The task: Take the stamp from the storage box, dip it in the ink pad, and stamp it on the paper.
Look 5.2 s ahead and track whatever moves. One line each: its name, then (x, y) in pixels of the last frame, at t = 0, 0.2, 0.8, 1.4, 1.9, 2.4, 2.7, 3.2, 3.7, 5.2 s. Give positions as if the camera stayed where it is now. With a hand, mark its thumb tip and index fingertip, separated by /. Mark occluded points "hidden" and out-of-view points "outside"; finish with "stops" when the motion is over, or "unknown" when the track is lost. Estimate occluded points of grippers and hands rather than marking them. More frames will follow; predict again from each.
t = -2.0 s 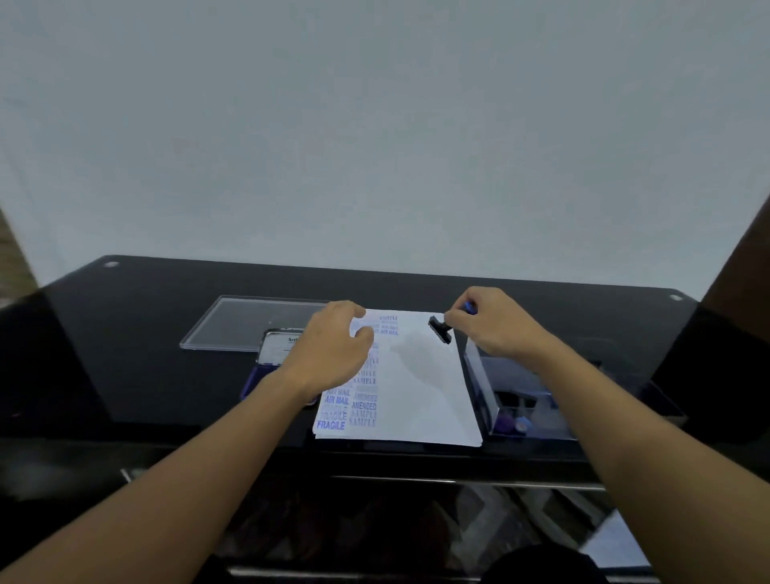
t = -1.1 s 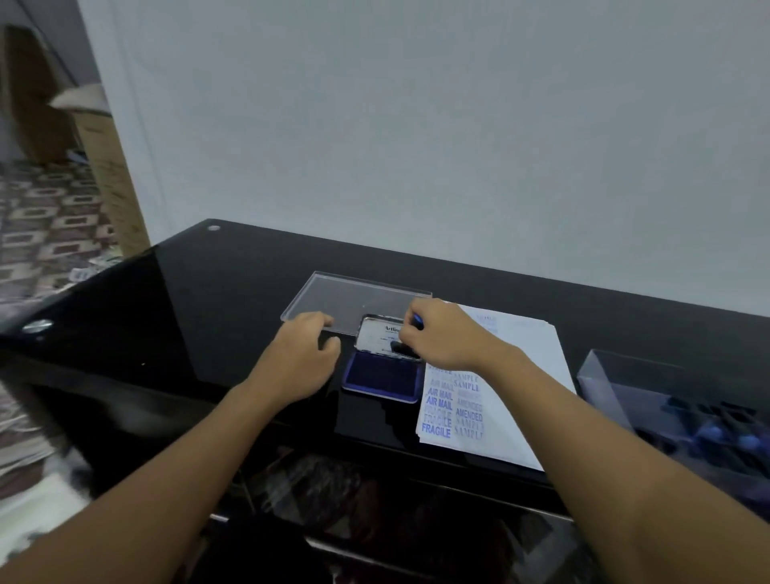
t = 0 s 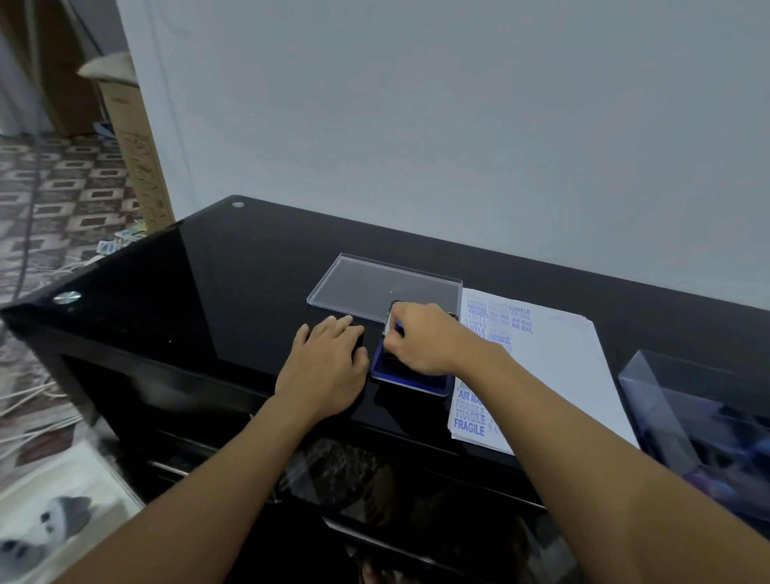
black rubber stamp with blue handle: (396, 338) hidden hidden hidden hidden hidden hidden hidden hidden (521, 302)
left hand: (360, 344)/(361, 324) (360, 345)/(360, 323) (360, 345)/(360, 323) (360, 345)/(360, 323) (360, 345)/(360, 323) (361, 345)/(361, 323) (359, 345)/(361, 323) (360, 345)/(360, 322) (360, 345)/(360, 323) (460, 275)/(461, 260)
right hand: (388, 329)/(396, 335) (387, 331)/(396, 333) (385, 332)/(394, 332) (387, 337)/(399, 336) (387, 337)/(399, 336) (386, 334)/(396, 334) (387, 335)/(398, 335) (387, 335)/(398, 335) (388, 336)/(400, 335) (519, 292)/(521, 296)

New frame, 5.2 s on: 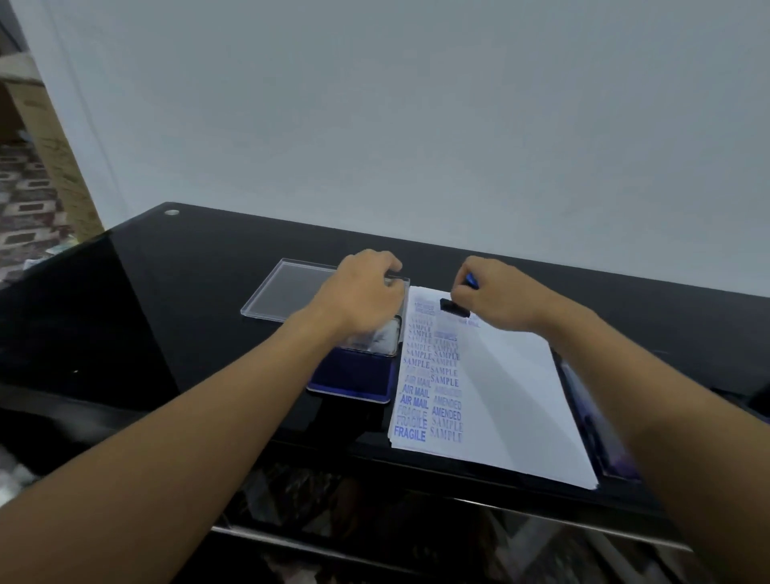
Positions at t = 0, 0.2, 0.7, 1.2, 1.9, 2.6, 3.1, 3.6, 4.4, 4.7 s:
black rubber stamp with blue handle: (460, 299) (481, 300) (478, 314) (474, 317) (465, 323) (464, 324) (464, 325) (464, 323) (515, 255) (517, 251)
left hand: (396, 275)/(398, 259) (424, 279)/(427, 266) (439, 298)/(438, 287) (436, 303)/(433, 296) (433, 314)/(432, 310) (431, 315)/(429, 308) (433, 317)/(429, 308) (434, 314)/(430, 305) (405, 268)/(403, 247) (395, 265)/(394, 243)
right hand: (457, 289)/(459, 293) (478, 287)/(481, 293) (477, 300)/(484, 309) (469, 303)/(479, 310) (466, 310)/(477, 311) (466, 309)/(477, 311) (466, 310)/(478, 312) (468, 309)/(476, 312) (514, 245)/(521, 252) (510, 243)/(516, 248)

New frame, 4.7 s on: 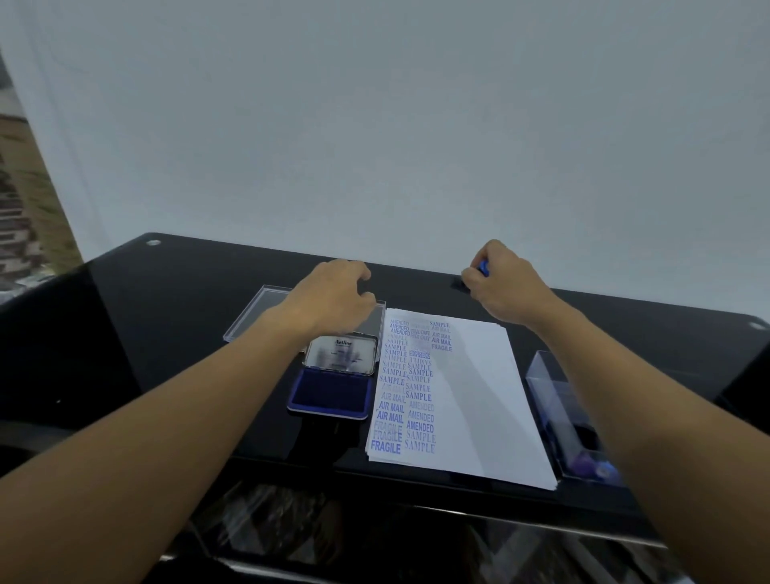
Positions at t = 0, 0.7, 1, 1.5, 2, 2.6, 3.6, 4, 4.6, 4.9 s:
black rubber stamp with blue handle: (476, 275) (361, 345) (347, 356) (340, 364) hidden hidden hidden hidden hidden hidden
left hand: (368, 290)/(366, 269) (290, 357)/(291, 340) (281, 372)/(283, 353) stops
right hand: (470, 267)/(476, 271) (356, 325)/(369, 335) (341, 341)/(354, 352) (336, 354)/(345, 362) (332, 357)/(344, 365) (333, 356)/(343, 363) (332, 358)/(342, 365) (334, 361)/(344, 366) (332, 357)/(342, 364) (333, 364)/(342, 367)

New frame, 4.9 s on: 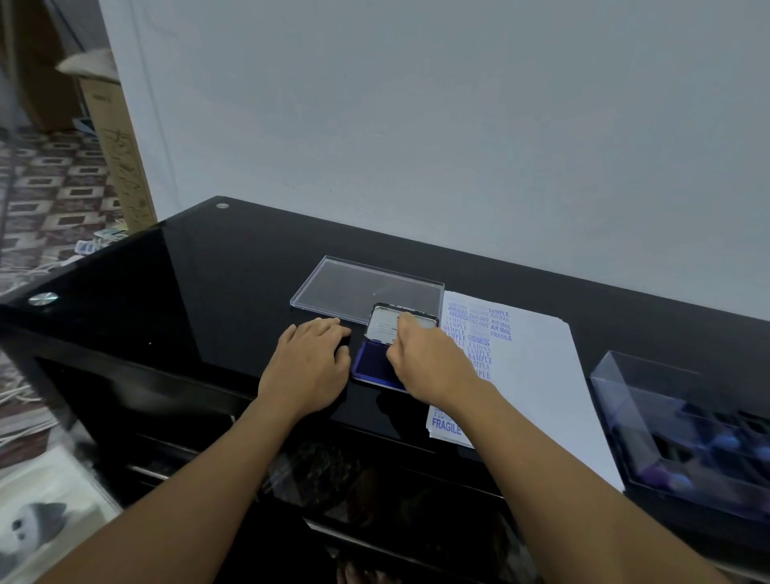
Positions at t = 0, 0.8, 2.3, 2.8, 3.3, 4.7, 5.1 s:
left hand: (342, 342)/(347, 326) (342, 342)/(347, 325) (342, 343)/(348, 326) (344, 341)/(346, 331) (350, 331)/(354, 318) (467, 286)/(468, 273) (479, 299)/(479, 285)
right hand: (398, 339)/(407, 343) (398, 335)/(408, 342) (398, 332)/(407, 341) (398, 330)/(407, 338) (398, 332)/(408, 342) (543, 300)/(543, 309) (532, 305)/(534, 315)

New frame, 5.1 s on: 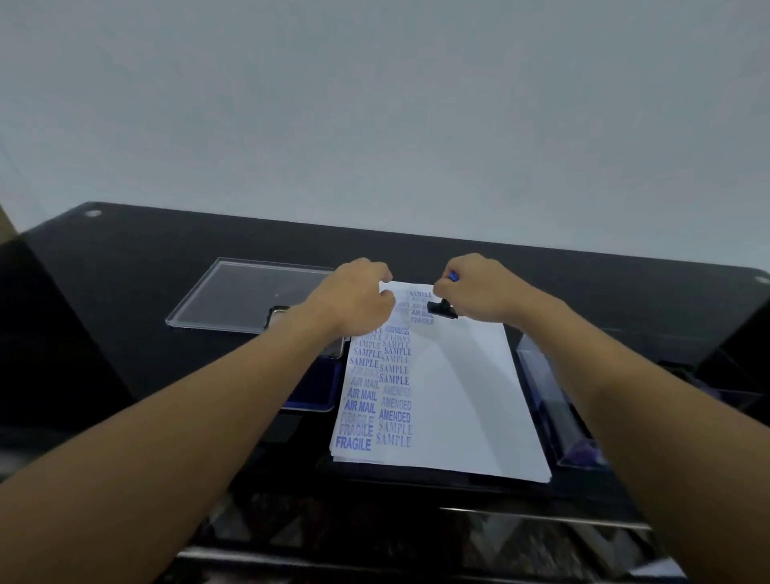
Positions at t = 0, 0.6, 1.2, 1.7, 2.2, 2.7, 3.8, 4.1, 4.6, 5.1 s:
black rubber stamp with blue handle: (445, 302) (426, 313) (423, 317) (415, 323) stops
left hand: (385, 286)/(388, 270) (386, 303)/(383, 296) (385, 305)/(383, 301) (383, 311)/(379, 305) stops
right hand: (443, 285)/(449, 295) (422, 298)/(433, 309) (418, 301)/(432, 308) (418, 302)/(427, 311) (418, 301)/(427, 307) (421, 308)/(429, 314) stops

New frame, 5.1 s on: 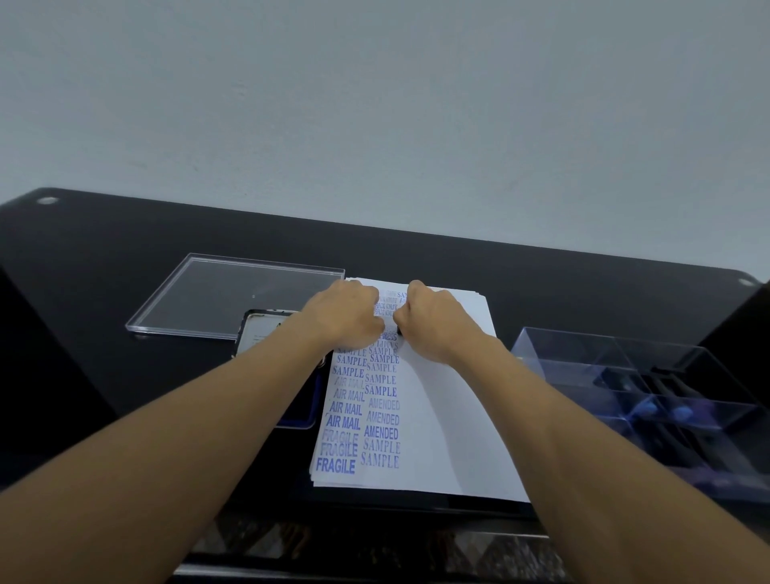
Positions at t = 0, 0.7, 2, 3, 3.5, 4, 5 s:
black rubber stamp with blue handle: (399, 330) (400, 329) (392, 306) hidden hidden hidden hidden
left hand: (374, 315)/(368, 304) (372, 308)/(366, 294) (279, 294)/(278, 264) (191, 378)/(213, 355) (194, 381)/(219, 351) stops
right hand: (410, 310)/(417, 315) (406, 306)/(412, 311) (382, 276)/(408, 291) (281, 373)/(292, 372) stops

